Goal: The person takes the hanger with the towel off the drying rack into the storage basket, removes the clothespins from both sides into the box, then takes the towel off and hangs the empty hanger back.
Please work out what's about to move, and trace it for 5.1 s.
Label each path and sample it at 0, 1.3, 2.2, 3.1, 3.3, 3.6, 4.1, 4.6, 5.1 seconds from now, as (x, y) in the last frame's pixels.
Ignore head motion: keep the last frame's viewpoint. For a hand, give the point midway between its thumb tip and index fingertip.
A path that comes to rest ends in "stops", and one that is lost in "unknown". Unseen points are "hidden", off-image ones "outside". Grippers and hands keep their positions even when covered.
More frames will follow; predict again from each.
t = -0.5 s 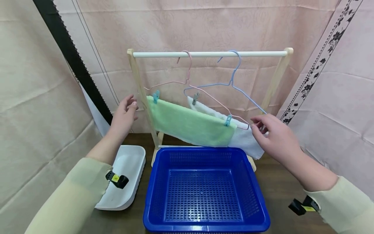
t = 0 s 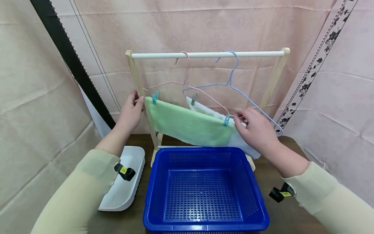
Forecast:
pink wire hanger: (186, 83) (188, 83) (204, 76) (212, 99) (210, 102) (210, 102) (211, 100) (210, 98) (206, 102)
green towel: (190, 126) (195, 126) (208, 126) (214, 147) (213, 148) (213, 148) (214, 147) (212, 147) (211, 151)
turquoise clothespin: (155, 98) (159, 99) (169, 93) (169, 118) (169, 120) (168, 119) (168, 118) (166, 117) (161, 121)
turquoise clothespin: (226, 120) (231, 118) (251, 117) (262, 141) stops
left hand: (140, 92) (144, 95) (145, 95) (144, 95) (144, 95) (143, 96) (139, 97) (148, 111) (160, 119)
right hand: (234, 116) (234, 112) (256, 110) (266, 135) stops

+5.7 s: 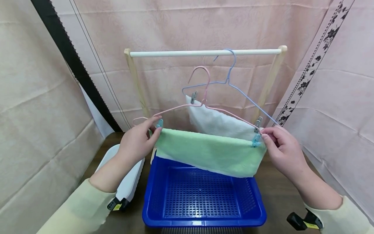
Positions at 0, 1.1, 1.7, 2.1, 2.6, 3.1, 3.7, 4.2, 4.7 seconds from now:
pink wire hanger: (204, 105) (205, 112) (204, 112) (205, 113) (206, 113) (208, 111) (207, 114) stops
turquoise clothespin: (160, 124) (160, 136) (159, 138) (158, 138) (158, 137) (153, 134) (144, 136) (136, 138) (125, 138)
left hand: (160, 123) (160, 136) (157, 137) (156, 137) (154, 136) (151, 133) (141, 135) (133, 136) (125, 139)

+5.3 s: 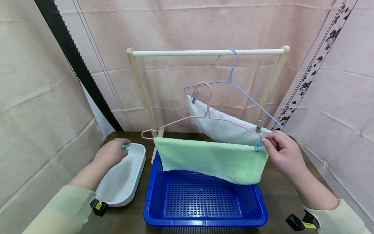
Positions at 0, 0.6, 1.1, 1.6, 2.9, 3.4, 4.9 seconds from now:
turquoise clothespin: (126, 146) (128, 150) (129, 152) (134, 154) (134, 154) (133, 155) (130, 158)
left hand: (127, 147) (128, 153) (127, 154) (131, 156) (132, 154) (132, 155) (138, 156)

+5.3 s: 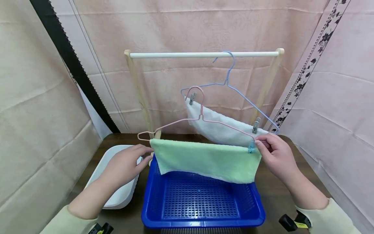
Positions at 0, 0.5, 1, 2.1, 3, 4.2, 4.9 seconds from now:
pink wire hanger: (201, 118) (200, 114) (195, 114) (191, 115) stops
green towel: (205, 160) (204, 158) (202, 158) (184, 153) stops
turquoise clothespin: (251, 146) (250, 144) (245, 144) (240, 144) (243, 147) stops
left hand: (151, 156) (173, 151) (200, 148) (236, 145) (242, 147) (244, 148) (240, 145)
right hand: (255, 142) (253, 140) (248, 139) (243, 140) (245, 141) stops

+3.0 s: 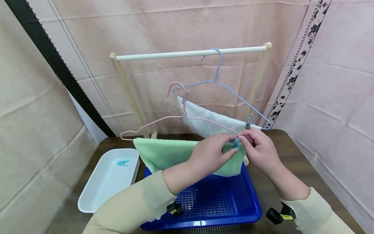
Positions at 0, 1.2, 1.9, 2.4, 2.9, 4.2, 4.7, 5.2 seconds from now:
green towel: (180, 153) (179, 154) (180, 153) (178, 152) (178, 152) (200, 165) (196, 159) (196, 158)
turquoise clothespin: (236, 144) (236, 144) (234, 144) (234, 144) (232, 143) (210, 148) (185, 147) (155, 145)
left hand: (236, 144) (237, 145) (233, 142) (232, 140) (230, 140) (208, 145) (184, 143) (152, 142)

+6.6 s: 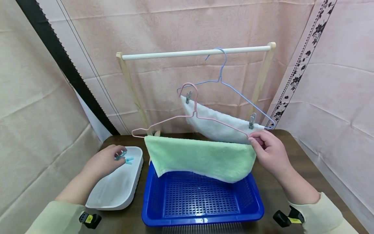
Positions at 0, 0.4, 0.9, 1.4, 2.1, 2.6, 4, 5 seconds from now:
turquoise clothespin: (120, 155) (124, 161) (127, 164) (129, 166) (128, 166) (127, 165) hidden hidden
left hand: (124, 156) (126, 163) (124, 168) (128, 168) (126, 167) (125, 166) (135, 153) (143, 146)

